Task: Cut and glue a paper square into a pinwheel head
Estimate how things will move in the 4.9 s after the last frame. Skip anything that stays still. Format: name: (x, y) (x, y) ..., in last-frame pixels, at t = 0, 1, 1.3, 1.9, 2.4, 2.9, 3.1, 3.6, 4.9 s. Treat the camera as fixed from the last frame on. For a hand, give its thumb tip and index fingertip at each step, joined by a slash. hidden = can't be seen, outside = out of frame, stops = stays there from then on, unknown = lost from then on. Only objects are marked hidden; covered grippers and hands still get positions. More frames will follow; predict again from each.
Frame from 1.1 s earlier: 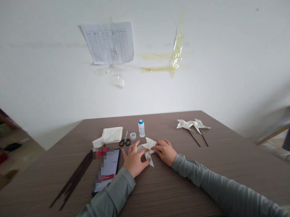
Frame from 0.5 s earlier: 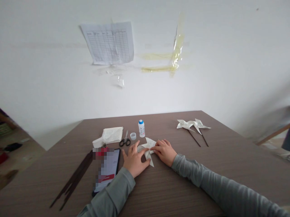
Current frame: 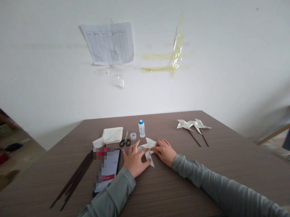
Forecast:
small glue bottle with blue top: (141, 128) (141, 128) (141, 128) (141, 128) (141, 128) (141, 128) (141, 128) (141, 129) (161, 135)
left hand: (147, 160)/(148, 150) (145, 159)/(149, 148) (143, 157)/(149, 148) (140, 155)/(144, 146) (139, 154)/(142, 146) (138, 155)/(141, 149) (135, 154)/(139, 149) (134, 155)/(138, 149) (140, 155)/(144, 151)
right hand: (154, 151)/(148, 152) (155, 148)/(150, 149) (156, 148)/(150, 149) (158, 147)/(152, 143) (160, 151)/(152, 143) (155, 143)/(149, 137) (149, 136)/(142, 133) (143, 135)/(135, 133) (155, 139)/(155, 136)

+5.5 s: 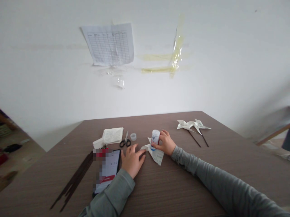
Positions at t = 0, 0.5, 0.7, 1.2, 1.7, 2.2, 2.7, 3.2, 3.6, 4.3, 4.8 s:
small glue bottle with blue top: (155, 140) (155, 140) (155, 140) (155, 140) (163, 134) (159, 132) (159, 133) (159, 134) (159, 133) (148, 130) (143, 131)
left hand: (141, 155)/(146, 151) (141, 155)/(146, 151) (142, 155)/(146, 151) (141, 155)/(146, 151) (140, 156)/(145, 151) (141, 154)/(144, 152) (138, 154)/(143, 153) (141, 154)/(144, 152) (143, 155)/(143, 152) (135, 155)/(139, 152) (133, 155)/(138, 151)
right hand: (150, 145)/(154, 145) (150, 145)/(154, 145) (151, 144)/(154, 145) (150, 144)/(154, 144) (157, 136)/(156, 129) (160, 135)/(154, 132) (157, 137)/(156, 137) (159, 135)/(162, 130) (156, 136)/(159, 128) (143, 132)/(147, 126) (140, 133)/(143, 129)

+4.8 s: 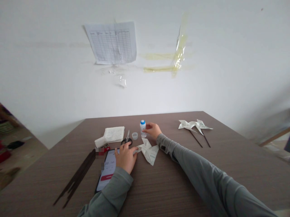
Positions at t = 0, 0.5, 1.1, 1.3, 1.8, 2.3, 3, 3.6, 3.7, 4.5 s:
left hand: (133, 153)/(138, 149) (139, 149)/(141, 149) (143, 154)/(144, 148) (141, 152)/(143, 148) (145, 153)/(144, 148) (145, 154)/(144, 148) (144, 156)/(144, 148) (144, 157)/(145, 149) (145, 157)/(145, 148) (147, 157)/(149, 146)
right hand: (140, 132)/(143, 128) (146, 132)/(146, 128) (155, 158)/(153, 156) (155, 160)/(152, 156) (152, 162)/(152, 159) (153, 162)/(153, 157) (157, 153)/(152, 157) (153, 148)/(152, 147) (153, 148)/(153, 148) (151, 146)/(152, 149)

